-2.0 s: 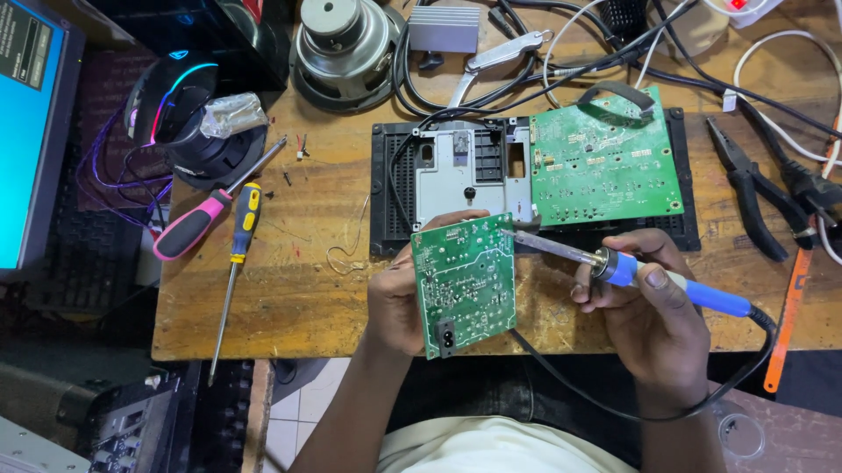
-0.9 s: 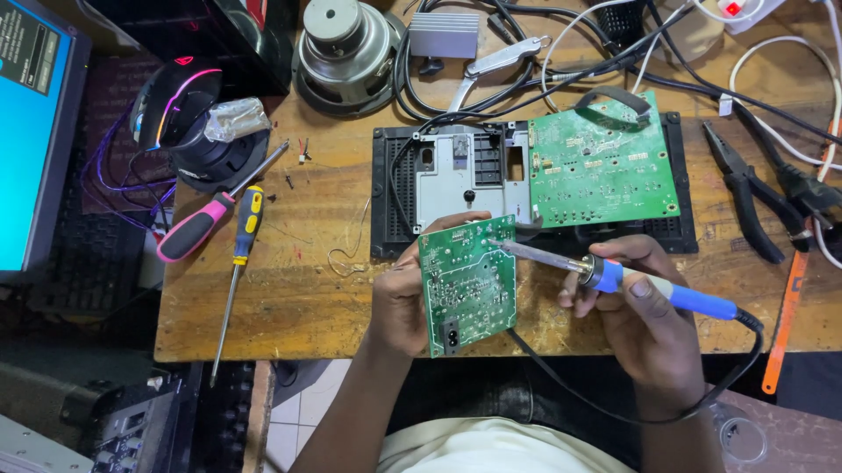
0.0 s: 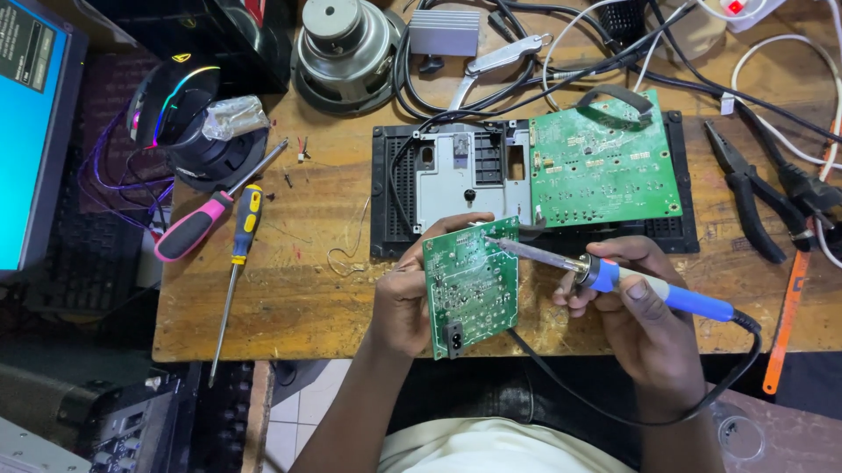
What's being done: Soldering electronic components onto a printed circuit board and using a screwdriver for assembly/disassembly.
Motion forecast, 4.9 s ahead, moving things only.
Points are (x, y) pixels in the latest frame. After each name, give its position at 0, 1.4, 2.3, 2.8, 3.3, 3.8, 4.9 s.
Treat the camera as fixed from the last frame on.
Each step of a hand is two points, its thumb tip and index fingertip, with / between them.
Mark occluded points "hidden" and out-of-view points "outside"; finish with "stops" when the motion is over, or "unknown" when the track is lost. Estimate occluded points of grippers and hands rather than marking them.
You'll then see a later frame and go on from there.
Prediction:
right hand: (630, 283)/(596, 253) (626, 280)/(593, 252) (630, 275)/(595, 248) (619, 284)/(590, 254) (647, 280)/(609, 248) (630, 281)/(596, 251) (632, 280)/(598, 249)

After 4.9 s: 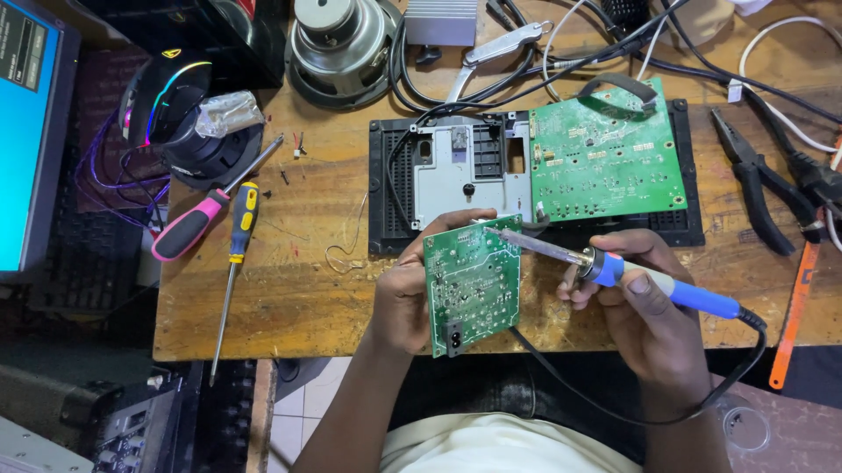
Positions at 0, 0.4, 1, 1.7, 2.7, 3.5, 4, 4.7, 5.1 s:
small green circuit board: (472, 284) (473, 284) (474, 287) (476, 285) (471, 281) (479, 281) (479, 217) (479, 235) (467, 238)
blue soldering iron: (617, 271) (609, 277) (607, 279) (608, 278) (608, 284) (629, 275) (664, 274) (665, 281) (676, 292)
left hand: (458, 276)/(489, 215) (459, 276)/(490, 215) (464, 278)/(487, 215) (464, 279)/(489, 216) (461, 270)/(485, 211) (454, 263)/(485, 203) (442, 203)/(447, 149) (433, 199)/(400, 156) (411, 216)/(388, 169)
right hand: (633, 277)/(599, 245) (625, 283)/(587, 253) (621, 284)/(581, 255) (623, 282)/(586, 252) (614, 286)/(582, 259) (644, 274)/(604, 250) (692, 277)/(640, 240) (694, 285)/(643, 243) (704, 300)/(658, 254)

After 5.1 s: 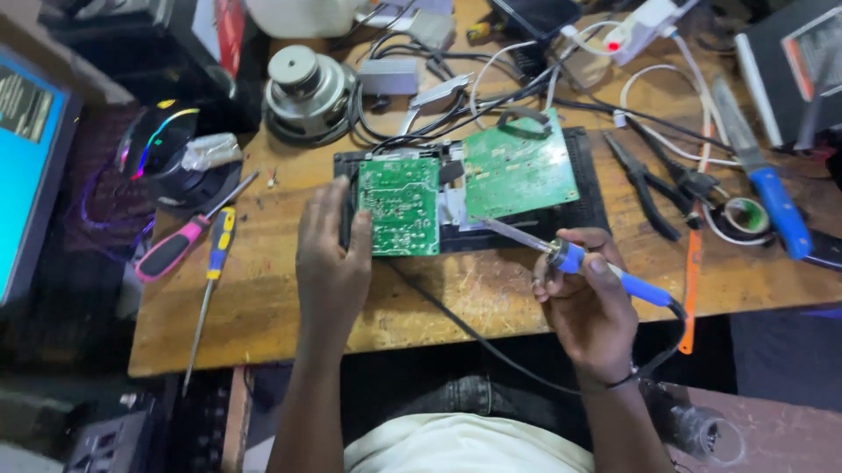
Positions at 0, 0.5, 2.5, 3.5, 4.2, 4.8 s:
blue soldering iron: (576, 259) (602, 241) (574, 247) (562, 248) (520, 273) (522, 276)
left hand: (363, 212)/(344, 177) (450, 463)/(494, 467) (380, 415)/(444, 458) (300, 264)/(305, 271) (386, 264)/(378, 278) (395, 263)/(387, 275)
right hand: (594, 260)/(562, 232) (626, 246)/(598, 222) (589, 251)/(563, 232) (576, 253)/(552, 231) (515, 275)/(510, 251) (517, 277)/(512, 256)

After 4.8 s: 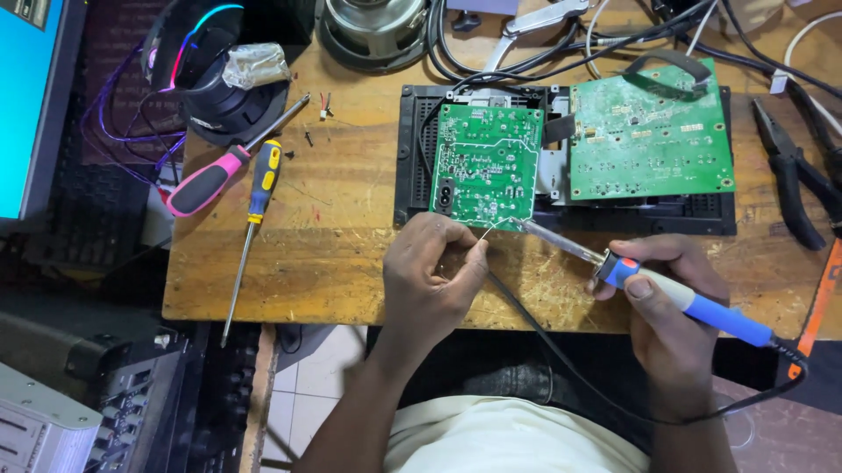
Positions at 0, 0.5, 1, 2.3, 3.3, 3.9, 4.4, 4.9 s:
blue soldering iron: (635, 277) (636, 275) (637, 282) (631, 288) (624, 294) (622, 299) (612, 304) (624, 291)
right hand: (633, 280)/(622, 249) (632, 274)/(619, 245) (631, 277)/(620, 252) (627, 284)/(615, 258) (612, 295)/(610, 268) (605, 298)/(606, 272) (595, 301)/(597, 276) (614, 293)/(610, 266)

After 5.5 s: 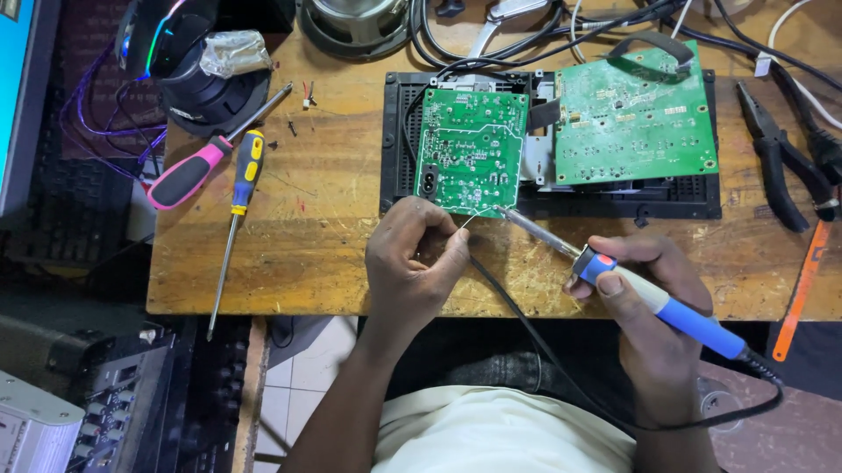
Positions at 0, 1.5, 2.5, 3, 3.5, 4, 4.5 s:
blue soldering iron: (610, 276) (595, 273) (661, 260) (649, 263) (674, 241) (603, 196) (625, 208)
piece of solder wire: (479, 214) (468, 213) (396, 136) (471, 37) (461, 50) (460, 56) (458, 59)
left hand: (462, 230)/(451, 248) (454, 230)/(442, 250) (382, 159)/(369, 161) (454, 42)/(439, 45) (442, 58)/(431, 64) (442, 69)/(428, 72) (441, 72)/(426, 75)
right hand: (605, 274)/(599, 248) (590, 275)/(581, 248) (670, 261)/(644, 234) (661, 262)/(638, 238) (693, 245)/(661, 213) (605, 194)/(598, 177) (632, 209)/(622, 180)

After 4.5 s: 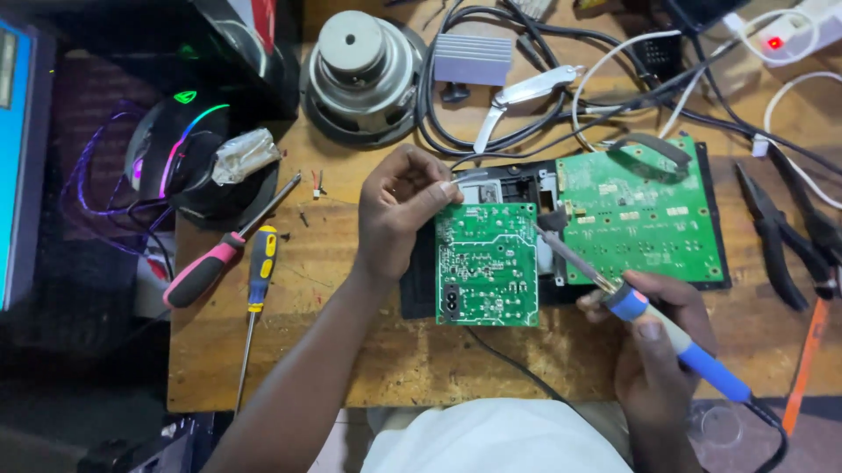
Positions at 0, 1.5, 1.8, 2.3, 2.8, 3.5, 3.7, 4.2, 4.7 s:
blue soldering iron: (637, 310) (615, 298) (622, 292) (621, 293) (622, 299) (616, 304) stops
piece of solder wire: (471, 172) (492, 218) stops
left hand: (454, 184)/(440, 186) (479, 219)/(465, 214) (479, 219)/(465, 215) (475, 219)/(460, 215) (474, 219)/(459, 216) (478, 224)/(463, 220) stops
right hand: (646, 318)/(632, 276) (610, 300)/(606, 266) (627, 292)/(611, 261) (624, 293)/(611, 262) (624, 299)/(611, 269) (609, 303)/(606, 273) stops

